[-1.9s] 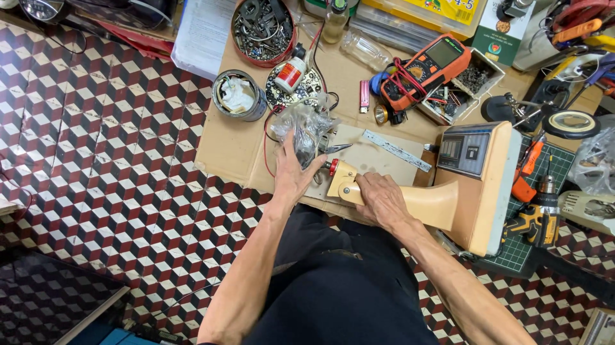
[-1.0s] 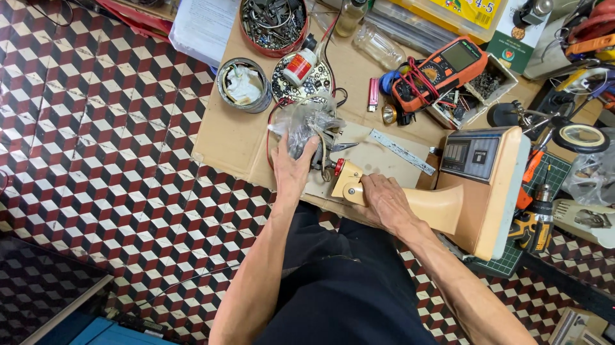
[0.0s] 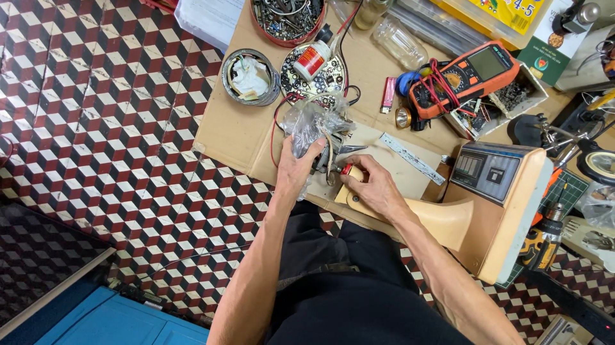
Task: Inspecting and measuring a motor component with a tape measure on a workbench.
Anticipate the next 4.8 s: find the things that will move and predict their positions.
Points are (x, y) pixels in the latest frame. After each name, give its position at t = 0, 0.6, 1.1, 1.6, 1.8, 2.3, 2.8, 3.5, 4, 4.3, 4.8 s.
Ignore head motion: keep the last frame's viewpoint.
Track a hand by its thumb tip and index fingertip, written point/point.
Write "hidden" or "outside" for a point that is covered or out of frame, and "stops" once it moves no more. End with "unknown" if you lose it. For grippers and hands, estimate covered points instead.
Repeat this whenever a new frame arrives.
beige table fan body with plastic-wrapped motor: (434, 218) (433, 221) (434, 219) (437, 220) (440, 222) (450, 280) (382, 306) (423, 299) (449, 288) outside (412, 308)
left hand: (321, 141)/(304, 132) (320, 143)/(303, 133) (321, 143)/(305, 132) (335, 142)/(302, 127) (336, 144)/(299, 131) (357, 183)/(301, 131) outside/(550, 298) outside outside outside outside/(400, 252)
right hand: (342, 180)/(345, 166) (343, 176)/(355, 152) (346, 171)/(353, 154) (341, 201)/(364, 167) (340, 208)/(363, 173) (336, 239)/(368, 190) (327, 241)/(374, 189) (381, 240)/(384, 205) (454, 256)/(454, 228) outside outside

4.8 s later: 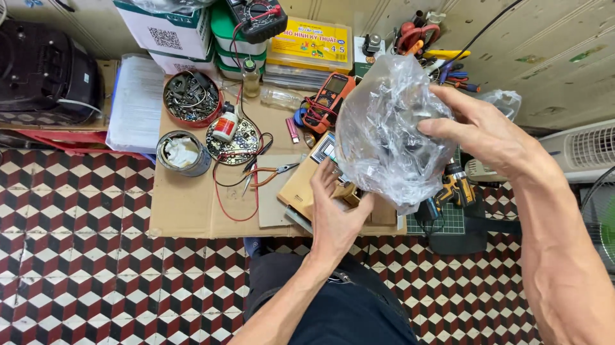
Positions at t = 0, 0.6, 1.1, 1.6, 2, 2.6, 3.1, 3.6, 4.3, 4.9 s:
beige table fan body with plastic-wrapped motor: (354, 182) (364, 180) (369, 188) (328, 166) (336, 142) (334, 142) (331, 141) (329, 143) (319, 136) (315, 138)
left hand: (373, 193)/(328, 158) (390, 180)/(365, 155) (385, 165)/(367, 149) (338, 130)/(318, 113) (331, 113)/(317, 111) (335, 107)/(312, 106) (336, 107)/(313, 98) (325, 113)/(307, 97) (301, 75)/(290, 74) (302, 87)/(286, 93)
right hand: (423, 129)/(419, 90) (415, 110)/(456, 112) (414, 159)/(392, 98) (334, 102)/(324, 34) (334, 88)/(312, 29) (334, 91)/(300, 40) (334, 86)/(291, 38) (326, 81)/(281, 31) (299, 58)/(269, 18) (295, 63)/(266, 14)

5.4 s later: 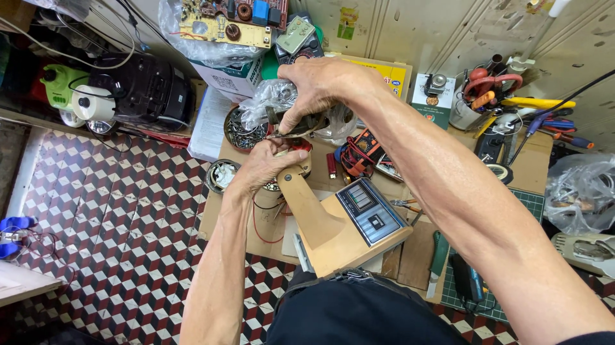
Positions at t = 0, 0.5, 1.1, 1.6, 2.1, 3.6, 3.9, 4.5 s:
beige table fan body with plastic-wrapped motor: (307, 204) (305, 206) (299, 206) (298, 208) (299, 208) (296, 211) (300, 206) (297, 202)
left hand: (304, 155)/(301, 149) (306, 156)/(301, 147) (300, 172)/(296, 136) (305, 159)/(305, 152) (313, 156)/(301, 155) (309, 166)/(304, 150) (280, 186)/(265, 164) (311, 50)/(279, 25)
right hand: (289, 136)/(285, 81) (288, 138)/(283, 84) (290, 140)/(288, 93) (293, 140)/(290, 92) (293, 140)/(289, 86) (295, 144)/(289, 88) (297, 141)/(292, 84) (289, 139)/(280, 75)

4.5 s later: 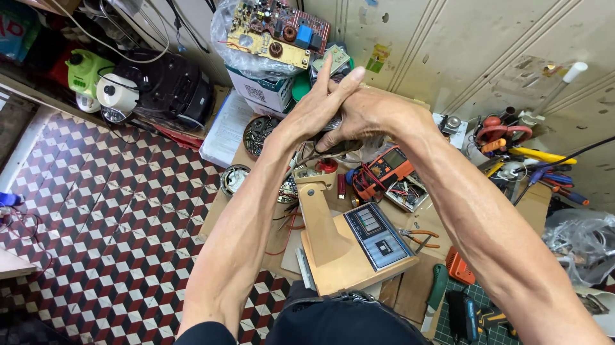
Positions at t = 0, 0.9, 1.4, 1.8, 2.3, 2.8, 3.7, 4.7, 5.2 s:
beige table fan body with plastic-wrapped motor: (318, 215) (321, 221) (413, 271) (420, 286) (408, 278) (405, 269) (410, 269) (410, 267) (390, 268)
steel ruler: hidden hidden (372, 234) (372, 234) (372, 234) (372, 234) (372, 234) (372, 234) (364, 223)
left hand: (356, 77)/(324, 52) (365, 127)/(346, 94) (303, 171)/(290, 155) (305, 215)/(302, 209) (298, 217)/(299, 214) (310, 224)/(286, 216) (338, 273)/(294, 223) (337, 251)/(295, 223) (337, 250)/(293, 221)
right hand: (322, 154)/(318, 95) (303, 226)/(325, 195) (354, 278)/(353, 236) (382, 298)/(369, 264) (371, 287)/(362, 264) (372, 283)/(363, 258) (373, 286)/(369, 258) (370, 284)/(368, 253) (371, 234)/(376, 215)

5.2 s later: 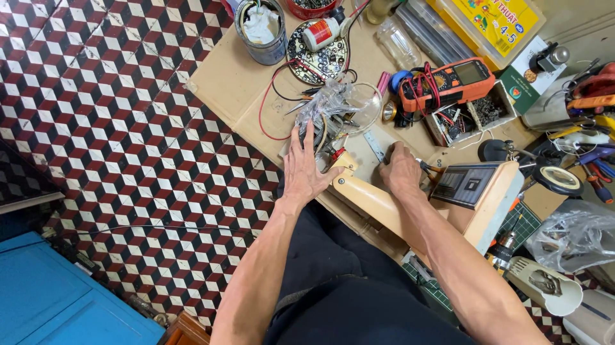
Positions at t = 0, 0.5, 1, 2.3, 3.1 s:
steel ruler: (378, 151) (383, 151) (381, 159) (358, 162) (359, 160)
right hand: (381, 166)/(396, 148) (382, 158)/(389, 152) (374, 166)/(386, 148) (363, 166)/(363, 157) (365, 166)/(364, 157)

